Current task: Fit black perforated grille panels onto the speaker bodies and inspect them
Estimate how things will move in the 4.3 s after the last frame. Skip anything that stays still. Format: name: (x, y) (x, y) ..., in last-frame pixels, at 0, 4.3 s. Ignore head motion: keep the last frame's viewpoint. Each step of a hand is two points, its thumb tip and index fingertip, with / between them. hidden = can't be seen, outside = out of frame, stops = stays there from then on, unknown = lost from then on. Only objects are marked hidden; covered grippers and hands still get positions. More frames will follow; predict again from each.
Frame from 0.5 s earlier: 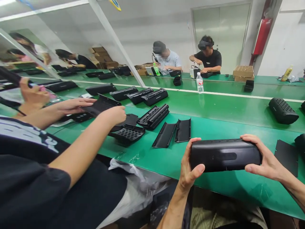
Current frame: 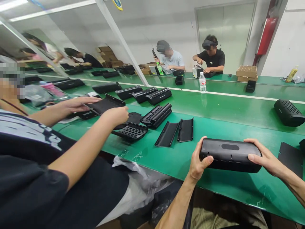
black speaker body: (231, 155) (268, 107)
left hand: (211, 153)/(206, 136) (207, 145)/(215, 148)
right hand: (249, 153)/(244, 141) (275, 167)/(251, 170)

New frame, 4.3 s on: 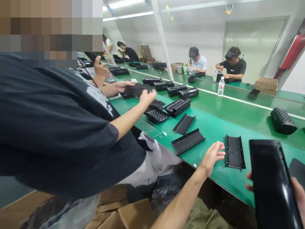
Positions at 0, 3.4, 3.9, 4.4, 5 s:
black speaker body: (274, 184) (272, 162) (272, 166) (259, 160) (242, 147)
black perforated grille panel: (235, 151) (231, 159) (229, 160) (229, 155) (227, 156)
left hand: (219, 140)/(224, 146) (231, 177)/(227, 150) (225, 167)/(232, 157) (217, 148)/(232, 145) (218, 146)/(231, 139)
right hand: (283, 176)/(257, 174) (279, 153)/(270, 158) (279, 163)/(273, 159) (256, 147)/(256, 137) (230, 141)/(235, 124)

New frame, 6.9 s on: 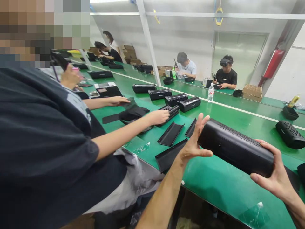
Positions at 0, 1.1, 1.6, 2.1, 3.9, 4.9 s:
black speaker body: (236, 148) (241, 152) (249, 154) (245, 164) hidden hidden
black speaker body: (189, 104) (189, 104) (189, 104) (189, 104) (189, 104) (222, 137)
black perforated grille panel: (239, 135) (235, 143) (234, 152) (236, 173) hidden hidden
black perforated grille panel: (169, 157) (169, 157) (169, 157) (169, 157) (175, 161) (193, 172)
left hand: (213, 154)/(206, 115) (229, 173)/(220, 136) (219, 164)/(213, 139) (221, 153)/(220, 155) (156, 163)/(158, 165) (169, 178)/(176, 174)
right hand: (249, 170)/(260, 146) (247, 167)/(245, 144) (255, 176)/(257, 153) (255, 169)/(251, 163) unknown

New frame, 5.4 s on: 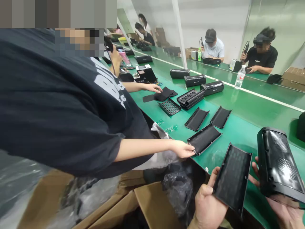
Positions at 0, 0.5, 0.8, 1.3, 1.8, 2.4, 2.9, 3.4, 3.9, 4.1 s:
black speaker body: (280, 164) (281, 170) (272, 168) (255, 168) (255, 152) (283, 155) (294, 173) (267, 159) (269, 163) (270, 161)
black perforated grille panel: (234, 177) (230, 175) (239, 175) (236, 178) (262, 142) (290, 140) hidden hidden hidden hidden
left hand: (212, 189)/(218, 169) (215, 177)/(230, 169) (241, 189)/(248, 156) (253, 191)/(253, 153) (250, 167)/(246, 134) (244, 167)/(237, 112) (248, 154)/(257, 134) (256, 168)/(243, 132) (249, 163)/(240, 134) (252, 160)/(242, 131)
right hand: (297, 175)/(273, 155) (303, 179)/(282, 172) (279, 181)/(282, 146) (265, 180)/(263, 146) (267, 179)/(274, 139) (294, 183)/outside (279, 190)/outside (283, 174)/(291, 144) (300, 188)/(303, 159) (300, 181)/(295, 156)

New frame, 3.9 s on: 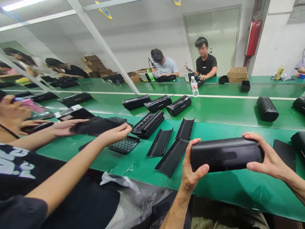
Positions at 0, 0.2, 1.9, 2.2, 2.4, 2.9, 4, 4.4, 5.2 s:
black speaker body: (179, 106) (179, 106) hidden hidden (218, 86) (250, 147) (251, 154) stops
black perforated grille panel: (172, 157) (172, 157) hidden hidden (185, 184) (195, 179) (209, 191) (210, 193) (208, 186)

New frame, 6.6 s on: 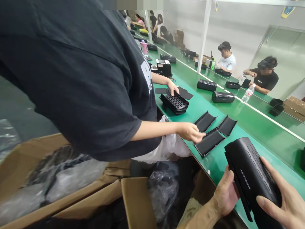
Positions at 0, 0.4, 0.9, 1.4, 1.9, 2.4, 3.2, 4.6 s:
black speaker body: (255, 181) (251, 180) (256, 170) (271, 178) (278, 174) (265, 169) (275, 183) (263, 181)
black perforated grille panel: (238, 186) (238, 187) (257, 175) (276, 163) (283, 158) (266, 177) hidden (263, 183)
left hand: (232, 170)/(239, 161) (233, 170)/(238, 160) (245, 169)/(244, 145) (246, 177)/(247, 133) (258, 172)/(252, 136) (250, 153)/(242, 155) (267, 196)/(256, 154) (253, 166)/(243, 146)
right hand: (259, 193)/(260, 159) (255, 192)/(257, 158) (260, 200)/(289, 174) (285, 208)/(296, 185) (292, 199)/outside (288, 186)/(276, 171) (272, 194)/(267, 163) (287, 193)/(274, 179)

